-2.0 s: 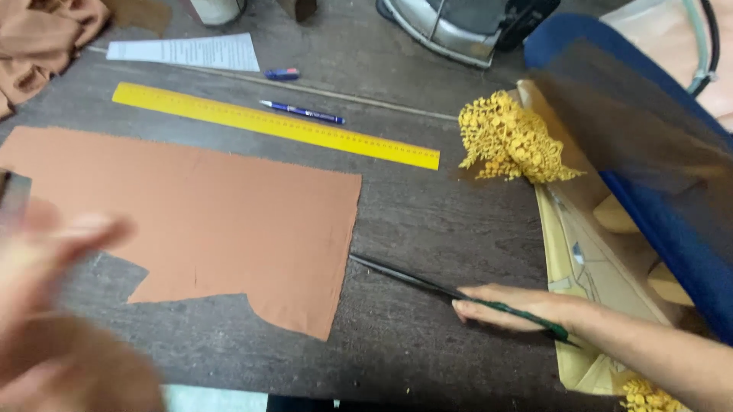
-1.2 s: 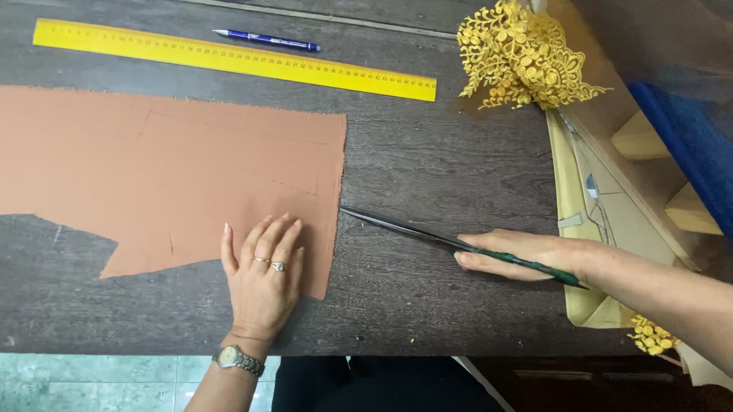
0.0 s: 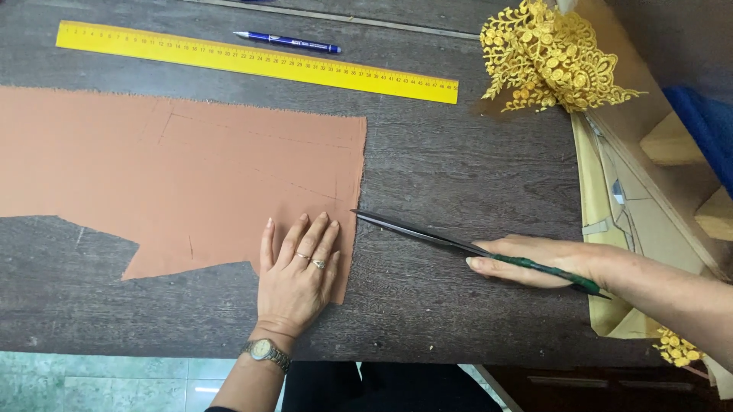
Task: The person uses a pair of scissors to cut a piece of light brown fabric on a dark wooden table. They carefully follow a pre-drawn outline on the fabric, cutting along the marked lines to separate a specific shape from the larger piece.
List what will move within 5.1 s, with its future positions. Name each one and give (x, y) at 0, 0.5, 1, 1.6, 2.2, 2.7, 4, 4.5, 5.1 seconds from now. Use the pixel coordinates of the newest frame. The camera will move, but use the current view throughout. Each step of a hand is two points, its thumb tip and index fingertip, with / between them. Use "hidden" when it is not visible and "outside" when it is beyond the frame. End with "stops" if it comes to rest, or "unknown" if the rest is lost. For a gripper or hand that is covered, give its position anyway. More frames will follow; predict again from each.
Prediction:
large green-handled scissors: (475, 251) (466, 252) (466, 254) (463, 253) (463, 254) (465, 255) (459, 247) (456, 248) (451, 249)
right hand: (470, 261)/(480, 280) (456, 263)/(482, 284) (456, 265)/(487, 283) (450, 264)/(480, 282) (453, 265)/(483, 285) (460, 269)/(476, 286) (450, 258)/(482, 274) (443, 257)/(475, 273) (442, 259)/(469, 278)

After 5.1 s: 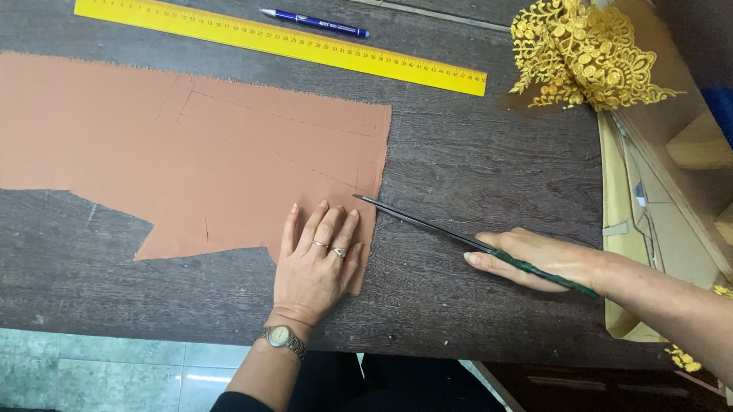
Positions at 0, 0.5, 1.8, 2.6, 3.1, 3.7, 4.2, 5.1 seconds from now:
large green-handled scissors: (475, 244) (474, 245) (463, 241) (454, 238) (452, 238) (440, 235) (439, 237) (430, 235)
left hand: (359, 244)/(358, 212) (357, 242)/(356, 213) (348, 247)/(343, 212) (331, 243)/(334, 208) stops
right hand: (465, 254)/(492, 274) (469, 262)/(467, 252) (456, 250)/(483, 271) (438, 249)/(468, 271) (443, 249)/(470, 270) (428, 244)/(455, 266) (431, 245)/(456, 265) (414, 241)/(440, 265)

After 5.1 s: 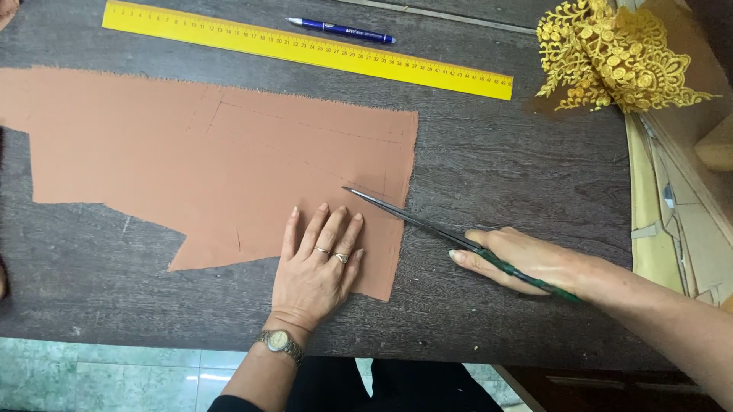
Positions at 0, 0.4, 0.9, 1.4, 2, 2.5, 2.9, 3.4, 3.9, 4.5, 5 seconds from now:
large green-handled scissors: (462, 241) (460, 238) (454, 236) (454, 236) (447, 233) (445, 233) (437, 228) (431, 228) (431, 226) (424, 223) (421, 220)
left hand: (360, 249)/(364, 216) (360, 250)/(364, 216) (361, 250)/(364, 216) (360, 250)/(364, 216) (360, 250)/(363, 215) (360, 250)/(363, 216) (359, 250)/(362, 215) (359, 250)/(361, 215) (322, 239)/(320, 203) (311, 233)/(314, 202) (311, 233)/(313, 202)
right hand: (446, 248)/(473, 271) (444, 247)/(474, 270) (433, 245)/(465, 268) (441, 243)/(471, 266) (431, 241)/(463, 265) (431, 239)/(461, 263) (420, 237)/(454, 262) (411, 234)/(442, 257) (415, 233)/(448, 255) (411, 229)/(445, 251) (405, 224)/(438, 248)

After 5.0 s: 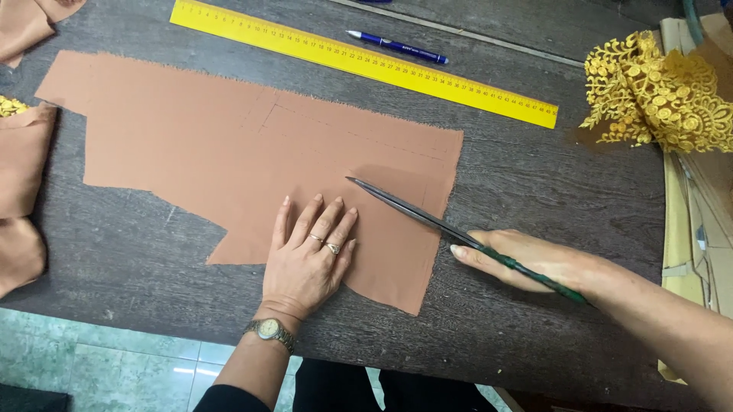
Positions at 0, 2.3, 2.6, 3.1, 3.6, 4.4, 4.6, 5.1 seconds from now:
large green-handled scissors: (465, 238) (442, 225) (441, 223) (435, 220) (430, 217) (424, 214) (419, 208) (415, 206)
right hand: (449, 241)/(479, 267) (425, 228)/(458, 253) (416, 223)/(452, 251) (408, 222)/(444, 250) (402, 223)/(440, 251) (392, 217)/(429, 246) (384, 211)/(424, 240) (397, 211)/(431, 238)

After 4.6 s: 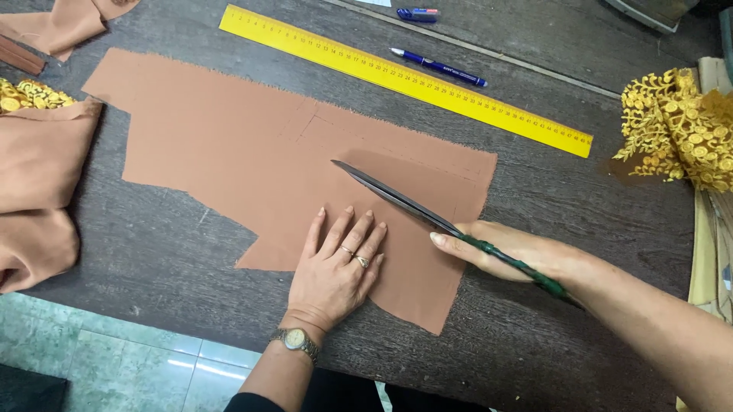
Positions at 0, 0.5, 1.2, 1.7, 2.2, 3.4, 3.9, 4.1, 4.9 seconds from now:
large green-handled scissors: (455, 231) (448, 228) (441, 220) (435, 213) (434, 213) (420, 201) (419, 201) (420, 200) (412, 192)
right hand: (420, 232)/(456, 263) (430, 231)/(462, 260) (420, 225)/(451, 253) (413, 219)/(445, 245) (411, 217)/(444, 243) (393, 207)/(428, 235) (396, 209)/(428, 235) (397, 207)/(428, 233) (388, 200)/(424, 223)

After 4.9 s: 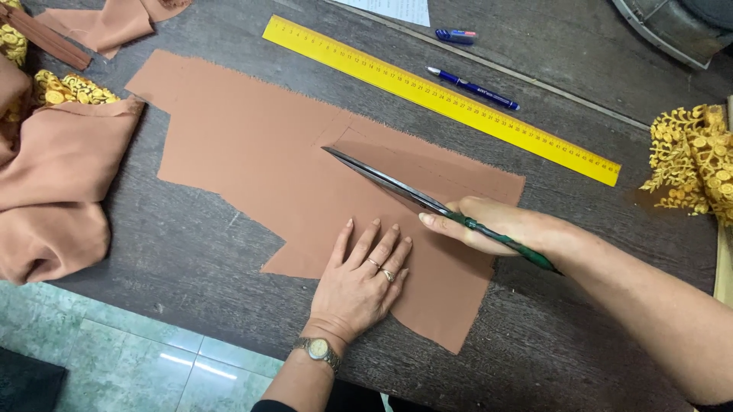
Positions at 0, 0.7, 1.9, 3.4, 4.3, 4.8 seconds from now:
large green-handled scissors: (443, 209) (434, 202) (561, 275) (598, 296) stops
marked light brown fabric piece: (339, 195) (339, 195) (339, 195) (338, 204) (305, 179) (307, 167)
left hand: (407, 272)/(414, 239) (407, 271)/(413, 239) (409, 274)/(416, 241) (455, 282)/(441, 282) (352, 250)/(341, 231) (437, 253)/(452, 212)
right hand: (419, 216)/(452, 242) (407, 207)/(442, 233) (546, 288)/(571, 309) (585, 307)/(603, 340) (581, 303)/(594, 338) (580, 302)/(596, 338)

